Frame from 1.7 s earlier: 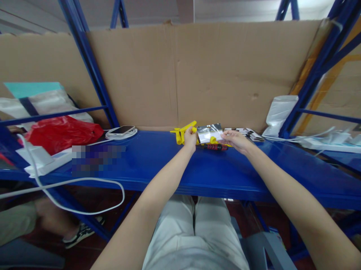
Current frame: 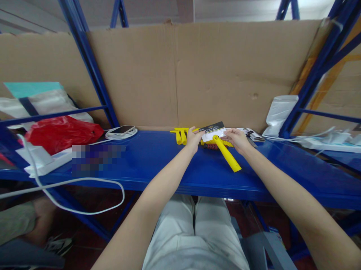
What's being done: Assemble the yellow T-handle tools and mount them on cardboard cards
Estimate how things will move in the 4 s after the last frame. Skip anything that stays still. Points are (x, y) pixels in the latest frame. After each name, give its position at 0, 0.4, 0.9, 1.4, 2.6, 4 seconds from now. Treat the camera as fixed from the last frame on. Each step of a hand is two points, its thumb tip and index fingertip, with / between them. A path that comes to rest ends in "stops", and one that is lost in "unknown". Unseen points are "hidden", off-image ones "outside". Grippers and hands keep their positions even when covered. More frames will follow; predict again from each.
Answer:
yellow T-handle scraper: (226, 152) (229, 153) (230, 154) (234, 157) (316, 148) hidden
black and white cardboard card: (212, 132) (213, 135) (209, 135) (210, 134) (285, 128) hidden
left hand: (205, 131)/(196, 125) (205, 134)/(205, 131) (201, 133)/(202, 130) (201, 133)/(202, 130) (205, 132)/(205, 130) (205, 134)/(206, 133)
right hand: (221, 132)/(226, 132) (222, 132)/(224, 132) (213, 142)/(215, 138) (216, 143)/(212, 139) (290, 137)/(286, 135) unknown

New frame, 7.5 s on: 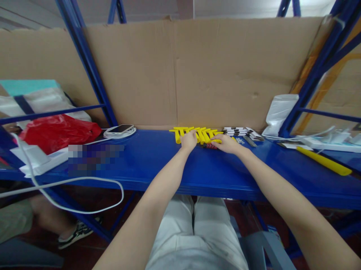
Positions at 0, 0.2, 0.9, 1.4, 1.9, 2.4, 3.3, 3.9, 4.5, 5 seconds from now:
yellow T-handle scraper: (192, 133) (193, 133) (196, 131) (215, 129) (228, 134) (223, 131) (215, 135) (204, 138) stops
left hand: (194, 133)/(196, 132) (196, 136)/(197, 134) (192, 132)/(195, 129) (205, 130)/(211, 125) (218, 146)/(225, 141) (215, 146)/(218, 132) (211, 145)/(210, 139) (207, 139)/(204, 137) stops
right hand: (211, 142)/(209, 141) (212, 142)/(209, 141) (212, 143)/(209, 142) (219, 129)/(217, 127) (238, 123)/(236, 124) (233, 123)/(231, 125) (227, 128)/(227, 126) (217, 132)/(212, 133) (239, 134)/(238, 135) (245, 138)/(256, 139)

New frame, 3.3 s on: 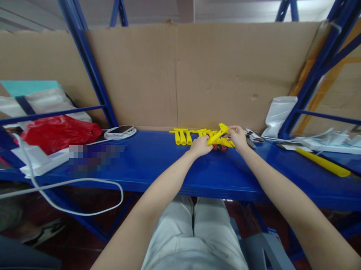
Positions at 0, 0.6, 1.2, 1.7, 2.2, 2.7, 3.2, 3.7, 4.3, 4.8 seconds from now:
yellow T-handle scraper: (215, 137) (204, 139) (203, 140) (203, 140) (203, 140) (203, 140) (204, 140) (203, 141) (202, 145) (202, 145)
gray metal blade: hidden hidden hidden (249, 141) (233, 139) (213, 137) (213, 135) (214, 134) (220, 138) (220, 139)
left hand: (211, 146)/(210, 140) (207, 140)/(204, 138) (208, 141)/(206, 139) (209, 142)/(206, 139) (209, 143)/(207, 140) (209, 141)/(207, 139) (209, 140)/(207, 137) (209, 140)/(213, 135) (212, 142)/(217, 136) (213, 142)/(217, 137)
right hand: (227, 130)/(227, 127) (217, 133)/(213, 134) (239, 135)/(238, 136) (244, 139)/(255, 140) unknown

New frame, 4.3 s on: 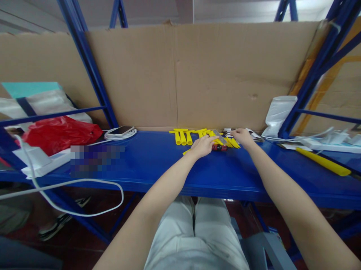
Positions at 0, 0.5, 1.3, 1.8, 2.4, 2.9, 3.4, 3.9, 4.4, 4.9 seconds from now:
yellow plastic clamp plate: hidden hidden (237, 140) (243, 131) (227, 131) (224, 138) (220, 139) stops
right hand: (232, 133)/(230, 137) (235, 143)/(239, 141) (238, 141)/(241, 140) (246, 128)/(244, 126) (225, 129)/(224, 129) (220, 132)/(221, 134) (215, 133)/(221, 137) (219, 131)/(223, 133) (247, 143)/(241, 142) (244, 144)/(241, 144)

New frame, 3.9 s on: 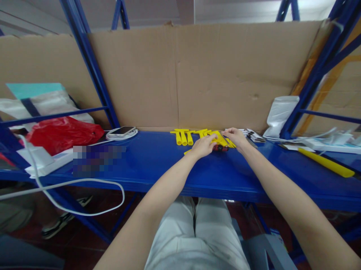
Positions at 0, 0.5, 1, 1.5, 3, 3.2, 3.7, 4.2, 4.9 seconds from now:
right hand: (219, 132)/(224, 134) (248, 143)/(242, 143) (245, 144)/(242, 144) (239, 142)/(239, 142) (217, 136)/(219, 138) (216, 136)/(218, 138) (229, 136)/(228, 138) (246, 143)/(241, 142) (244, 144)/(240, 142)

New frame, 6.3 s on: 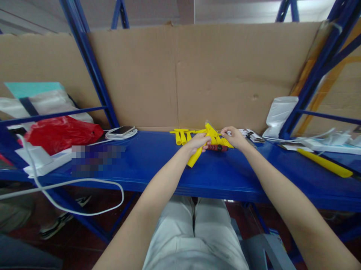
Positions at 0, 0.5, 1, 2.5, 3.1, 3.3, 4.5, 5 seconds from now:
yellow plastic clamp plate: (213, 133) (211, 132) (211, 131) (200, 132) (199, 133) (199, 132) (200, 133) hidden
red and black screwdriver: (216, 148) (216, 148) (216, 148) (226, 131) (232, 125) stops
left hand: (211, 141)/(212, 138) (212, 141)/(211, 138) (212, 140)/(210, 138) (204, 138)/(203, 136) stops
right hand: (221, 133)/(220, 135) (217, 134)/(217, 137) (214, 134)/(218, 129) (234, 117)/(237, 122) (248, 111)/(245, 116) (248, 111)/(246, 117) (247, 118)/(244, 115) (247, 114)/(248, 115)

